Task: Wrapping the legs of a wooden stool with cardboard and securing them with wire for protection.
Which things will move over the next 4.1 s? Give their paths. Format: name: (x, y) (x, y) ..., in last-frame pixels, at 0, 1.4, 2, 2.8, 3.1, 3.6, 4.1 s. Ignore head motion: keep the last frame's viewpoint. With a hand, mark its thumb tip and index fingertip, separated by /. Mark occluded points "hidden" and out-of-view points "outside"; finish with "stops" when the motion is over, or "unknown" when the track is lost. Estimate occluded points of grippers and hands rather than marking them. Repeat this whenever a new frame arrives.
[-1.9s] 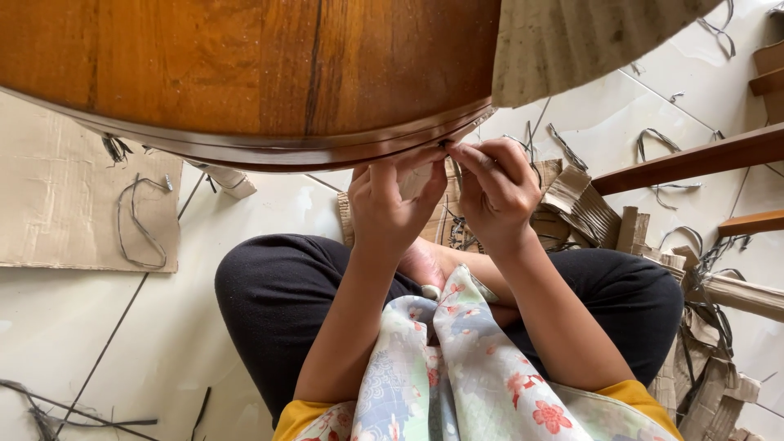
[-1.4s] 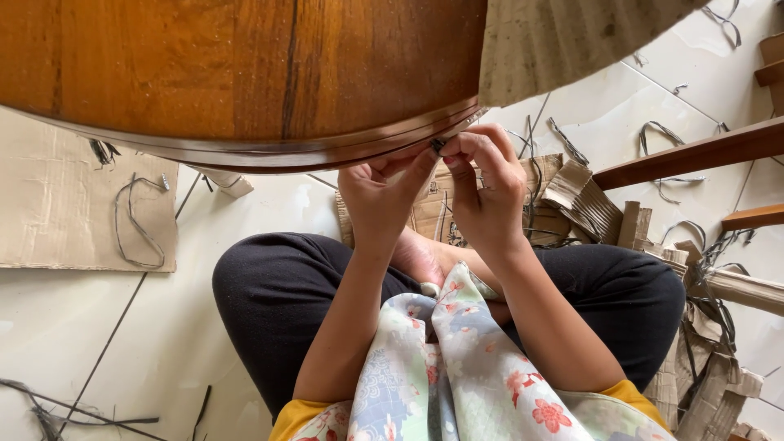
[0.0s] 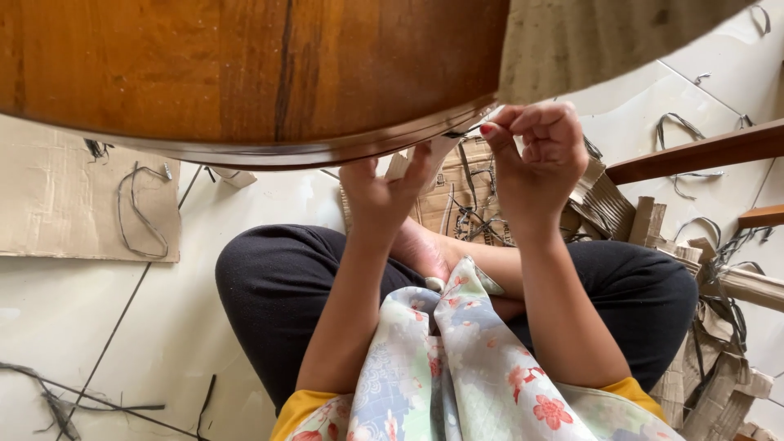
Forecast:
dark plastic tie string: hidden (495, 109) (471, 114) (457, 173) (455, 176) (441, 172) (433, 173)
left hand: (422, 145)/(386, 124) (397, 164)/(395, 160) (389, 139)/(387, 133) (447, 171)/(445, 163) (451, 175)/(451, 172) (443, 177)/(445, 170) (419, 175)/(406, 158)
right hand: (483, 117)/(514, 130) (503, 127)/(503, 122) (463, 119)/(457, 117) (464, 195)/(458, 196) (447, 193)/(447, 191) (460, 174)/(448, 185) (455, 173)/(448, 179)

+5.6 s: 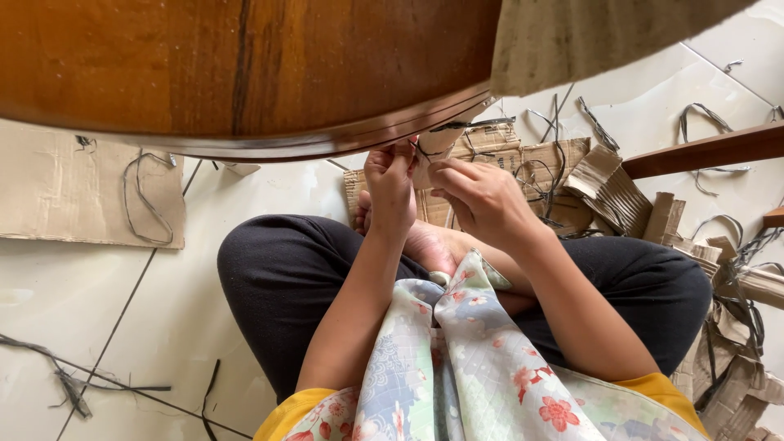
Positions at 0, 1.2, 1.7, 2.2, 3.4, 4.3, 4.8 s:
dark plastic tie string: (424, 152) (442, 157) (438, 154) (426, 148) (428, 152) (429, 157) (434, 158)
left hand: (407, 140)/(409, 145) (440, 162)/(440, 160) (445, 164)/(442, 162) (422, 152)/(421, 147) (427, 162)/(397, 136) (422, 165)/(387, 136) (418, 167)/(394, 156)
right hand: (437, 185)/(440, 191) (436, 183)/(436, 193) (445, 159)/(444, 163) (464, 159)/(437, 159) (434, 163)/(435, 163) (433, 163)/(449, 158) (462, 145)/(462, 157)

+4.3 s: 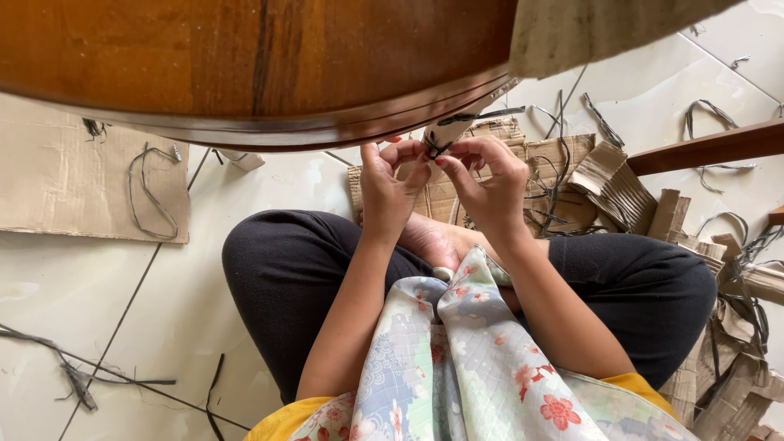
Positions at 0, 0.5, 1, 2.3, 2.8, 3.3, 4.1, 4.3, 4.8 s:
dark plastic tie string: hidden hidden hidden hidden (540, 192) (584, 176) (404, 291) (480, 384) outside
left hand: (426, 158)/(391, 130) (422, 160)/(398, 149) (422, 154)/(395, 150) outside unknown
right hand: (437, 156)/(453, 151) (467, 138)/(466, 151) (480, 125)/(474, 136) (559, 216)/(562, 208) (548, 177)/(550, 177) (590, 197)/(591, 161) (595, 241)/(591, 215) (523, 406)/(519, 343) outside

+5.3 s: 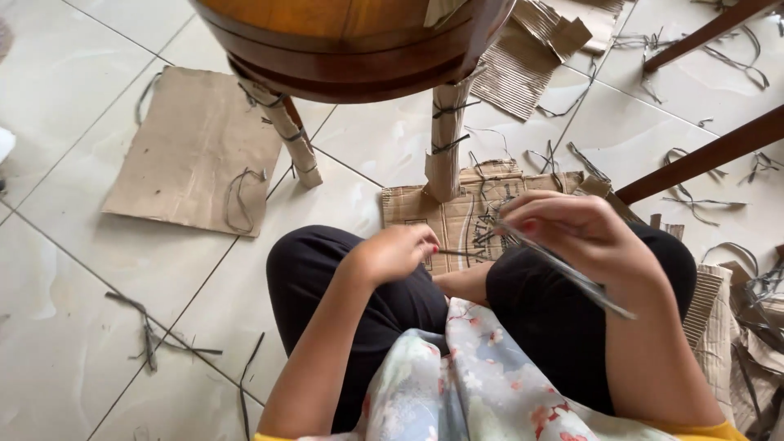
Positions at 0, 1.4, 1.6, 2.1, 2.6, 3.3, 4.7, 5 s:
dark plastic tie string: (527, 243) (412, 177) (429, 182) (456, 185) (447, 188) (445, 183) (444, 199) (440, 203)
left hand: (433, 248)/(436, 249) (413, 168)/(425, 168) (431, 182)/(430, 179) (455, 193)/(453, 180) (455, 187)/(454, 189) (442, 181)/(438, 183) (448, 196)/(454, 200) (437, 206)/(441, 206)
right hand: (523, 232)/(497, 225) (459, 162)/(457, 162) (475, 177)/(469, 175) (461, 210)/(457, 210) (461, 187)/(459, 186) (457, 193)/(452, 194) (458, 200)/(450, 199) (451, 204)/(444, 201)

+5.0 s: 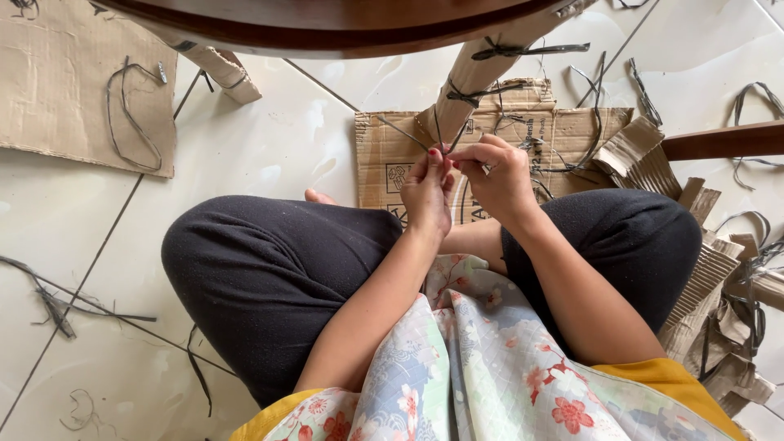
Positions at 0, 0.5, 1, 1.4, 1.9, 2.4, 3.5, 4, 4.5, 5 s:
dark plastic tie string: (441, 151) (434, 132) (431, 121) (426, 120) (437, 119) (449, 115) (468, 142) (461, 135) (472, 145) (472, 137)
left hand: (435, 150)/(441, 148) (399, 124)/(406, 123) (387, 102)/(396, 102) (396, 112)/(386, 111) (444, 121)/(436, 117) (462, 128)/(456, 129) (462, 136)/(456, 151) (464, 131)/(455, 147) stops
right hand: (459, 160)/(451, 158) (475, 151)/(468, 156) (474, 151)/(472, 157) (468, 144)/(468, 147) (464, 153)/(465, 154) (466, 159)/(464, 162) (489, 132)/(490, 136) (457, 138)/(463, 143) (485, 130)/(480, 153) (509, 153)/(515, 117)

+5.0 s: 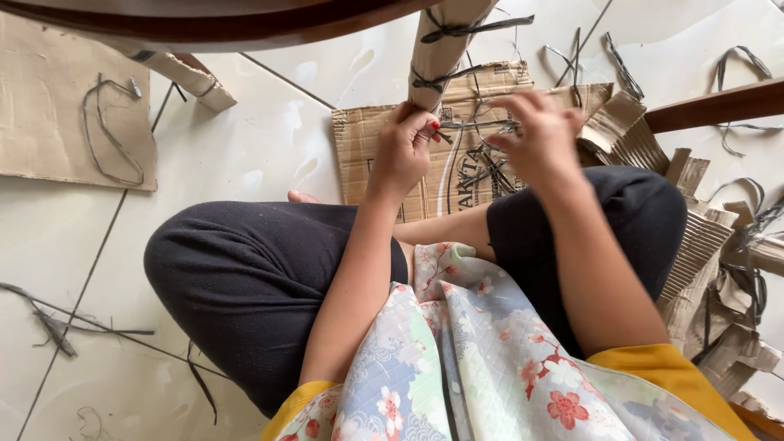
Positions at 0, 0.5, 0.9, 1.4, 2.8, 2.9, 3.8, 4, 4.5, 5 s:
dark plastic tie string: (448, 127) (447, 124) (435, 107) (419, 103) (435, 113) (435, 115) (415, 110) (416, 111) (420, 115) (418, 118)
left hand: (440, 119)/(438, 138) (435, 120)/(438, 128) (407, 109)/(419, 111) (404, 111)/(416, 116) (425, 116)/(422, 119) (423, 117)/(422, 119) (420, 118)/(418, 119) (418, 117)/(416, 117) (420, 124)/(392, 112) (412, 127)/(390, 122)
right hand: (489, 140)/(491, 103) (434, 124)/(429, 112) (433, 117)/(429, 112) (429, 120)/(423, 124) (439, 133)/(431, 141) (440, 130)/(427, 140) (425, 117)/(420, 121) (429, 114)/(422, 120) (427, 116)/(428, 115) (427, 120)/(428, 115)

